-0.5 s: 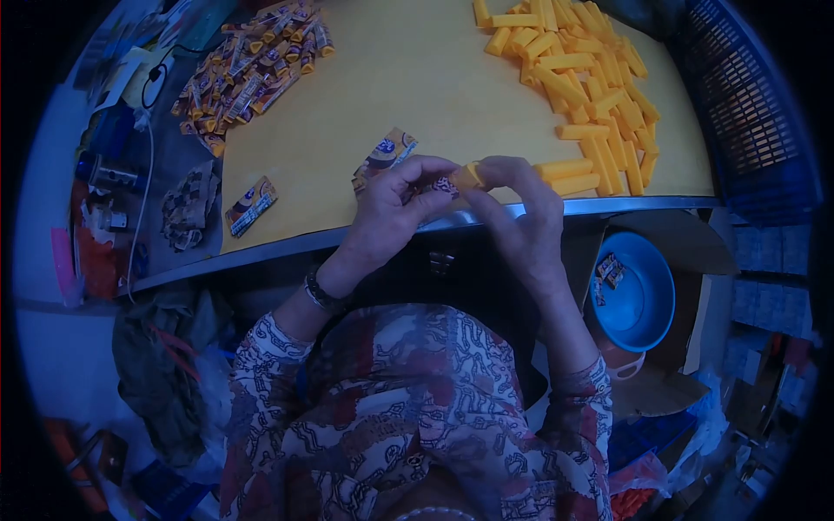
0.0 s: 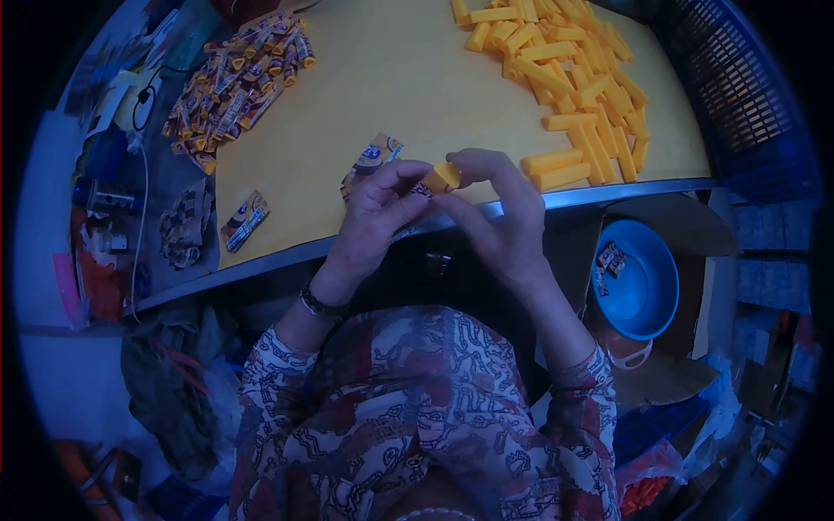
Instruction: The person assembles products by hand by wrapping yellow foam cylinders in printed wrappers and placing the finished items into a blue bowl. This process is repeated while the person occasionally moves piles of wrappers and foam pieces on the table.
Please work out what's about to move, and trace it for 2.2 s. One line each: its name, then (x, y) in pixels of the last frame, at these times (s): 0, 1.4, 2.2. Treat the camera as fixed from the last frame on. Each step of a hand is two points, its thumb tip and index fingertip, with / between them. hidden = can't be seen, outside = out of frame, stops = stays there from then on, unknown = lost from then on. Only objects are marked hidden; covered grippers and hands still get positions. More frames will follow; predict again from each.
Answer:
yellow foam stick: (443, 177) (344, 124) hidden
printed wrapper sleeve: (421, 189) (319, 142) hidden
left hand: (422, 192)/(432, 167) (331, 135)/(342, 118) (366, 159)/(354, 142)
right hand: (447, 194)/(462, 167) (395, 151)/(392, 127) (513, 139)/(514, 125)

